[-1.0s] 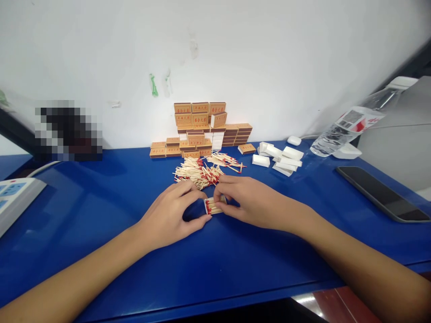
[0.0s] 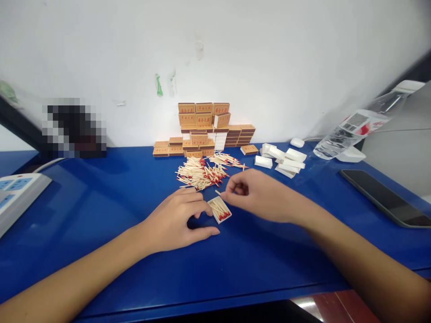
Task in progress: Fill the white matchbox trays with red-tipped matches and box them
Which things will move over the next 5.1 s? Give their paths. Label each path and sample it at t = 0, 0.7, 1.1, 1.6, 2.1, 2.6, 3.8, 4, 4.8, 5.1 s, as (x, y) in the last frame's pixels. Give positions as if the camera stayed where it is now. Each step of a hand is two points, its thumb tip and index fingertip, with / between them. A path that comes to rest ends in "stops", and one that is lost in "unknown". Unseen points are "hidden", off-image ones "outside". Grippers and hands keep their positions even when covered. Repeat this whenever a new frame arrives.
red-tipped match: (222, 196) (222, 205) hidden hidden hidden hidden hidden hidden hidden hidden
red-tipped match: hidden hidden hidden hidden hidden hidden (243, 170) (243, 170) (238, 172) (218, 209)
left hand: (219, 231)/(213, 220) (218, 225)/(210, 207) (220, 214)/(210, 204) (215, 217)/(210, 205) (214, 222)/(207, 208) (214, 224)/(207, 210) (213, 223)/(207, 210) (213, 221)/(208, 209) (220, 240)/(217, 227) (219, 239)/(220, 231)
right hand: (223, 196)/(234, 205) (223, 197)/(234, 212) (251, 170)/(244, 169) (238, 175)/(239, 178) (249, 163)/(249, 167) (244, 162)/(250, 167) (244, 172)/(247, 172) (247, 174)/(249, 174) (244, 179)/(245, 181) (227, 215)/(232, 216)

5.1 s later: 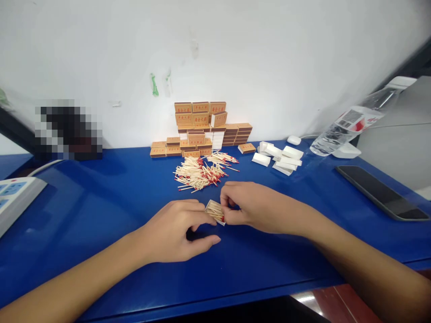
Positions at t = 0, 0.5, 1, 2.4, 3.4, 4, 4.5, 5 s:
left hand: (218, 238)/(219, 229) (217, 234)/(218, 232) (204, 206)/(208, 203) (212, 221)/(216, 209) (214, 232)/(221, 221) (215, 234)/(221, 222) (214, 236)/(219, 226) (214, 236)/(220, 226)
right hand: (226, 213)/(230, 214) (216, 210)/(222, 210) (223, 206)/(227, 212) (234, 207)/(239, 213) (233, 215)/(225, 224) (234, 212)/(230, 223) (232, 212)/(233, 223) (231, 211)/(226, 224)

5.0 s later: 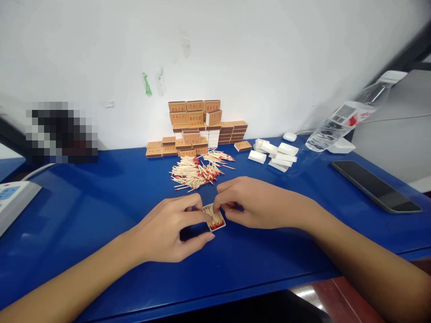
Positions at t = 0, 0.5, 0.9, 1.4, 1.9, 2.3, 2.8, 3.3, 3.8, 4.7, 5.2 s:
red-tipped match: hidden hidden hidden hidden (219, 171) (221, 171) (219, 190) (214, 211) hidden hidden hidden
red-tipped match: hidden hidden hidden hidden hidden hidden hidden hidden hidden (226, 167) (216, 189)
left hand: (209, 235)/(216, 225) (208, 230)/(217, 222) (214, 231)/(211, 202) (214, 232)/(208, 202) (211, 226)/(203, 213) (214, 240)/(205, 224) (207, 227)/(195, 215) (204, 222)/(206, 208) (205, 225)/(202, 211) (208, 221)/(205, 207) (210, 227)/(202, 227)
right hand: (227, 209)/(222, 223) (227, 210)/(223, 224) (232, 217)/(220, 231) (221, 223)/(224, 226) (223, 173)/(226, 173) (227, 174)/(228, 176) (230, 194)/(232, 195) (224, 215)/(230, 215) (221, 207)/(226, 209) (230, 168)/(233, 166) (217, 188)/(226, 197)

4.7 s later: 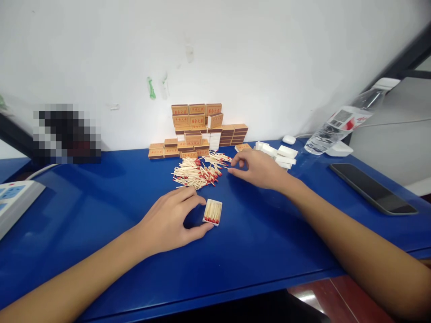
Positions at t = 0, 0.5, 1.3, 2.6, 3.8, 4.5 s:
red-tipped match: (227, 169) (218, 190) (211, 210) hidden hidden hidden
left hand: (210, 221)/(207, 207) (212, 227)/(204, 227) (210, 220)/(194, 220) (206, 219)/(204, 210) stops
right hand: (231, 169)/(234, 168) (219, 189)/(228, 197) (214, 202)/(220, 205) (231, 164)/(225, 165) (227, 168)/(241, 173) (238, 170)/(236, 176)

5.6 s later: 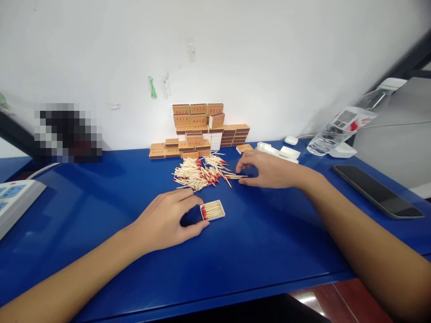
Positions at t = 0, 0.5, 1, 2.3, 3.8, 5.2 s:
red-tipped match: (237, 177) (235, 179) (235, 177) (201, 215) hidden hidden
red-tipped match: hidden hidden hidden hidden (236, 184) (215, 204)
right hand: (240, 181)/(238, 175) (244, 180)/(243, 182) (241, 178)/(242, 179) (208, 214)/(207, 218) (240, 188)/(245, 188) (224, 209)/(226, 207)

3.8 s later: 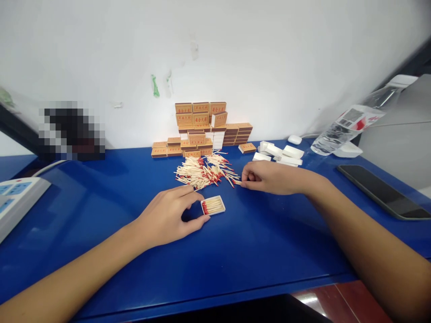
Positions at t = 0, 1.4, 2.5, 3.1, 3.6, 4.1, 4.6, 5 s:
red-tipped match: (238, 183) (217, 202) (211, 206) hidden hidden hidden hidden hidden
red-tipped match: hidden hidden hidden hidden (230, 176) (233, 177) (214, 201) hidden
left hand: (206, 214)/(204, 205) (206, 215)/(204, 205) (213, 228)/(210, 221) (214, 223)/(202, 204) (209, 217)/(203, 206) stops
right hand: (242, 186)/(247, 187) (226, 207)/(228, 205) (214, 209)/(219, 213) (218, 200)/(237, 213) (235, 177)/(237, 177) (239, 178)/(242, 180) (218, 202)/(221, 205) (221, 200)/(220, 204)

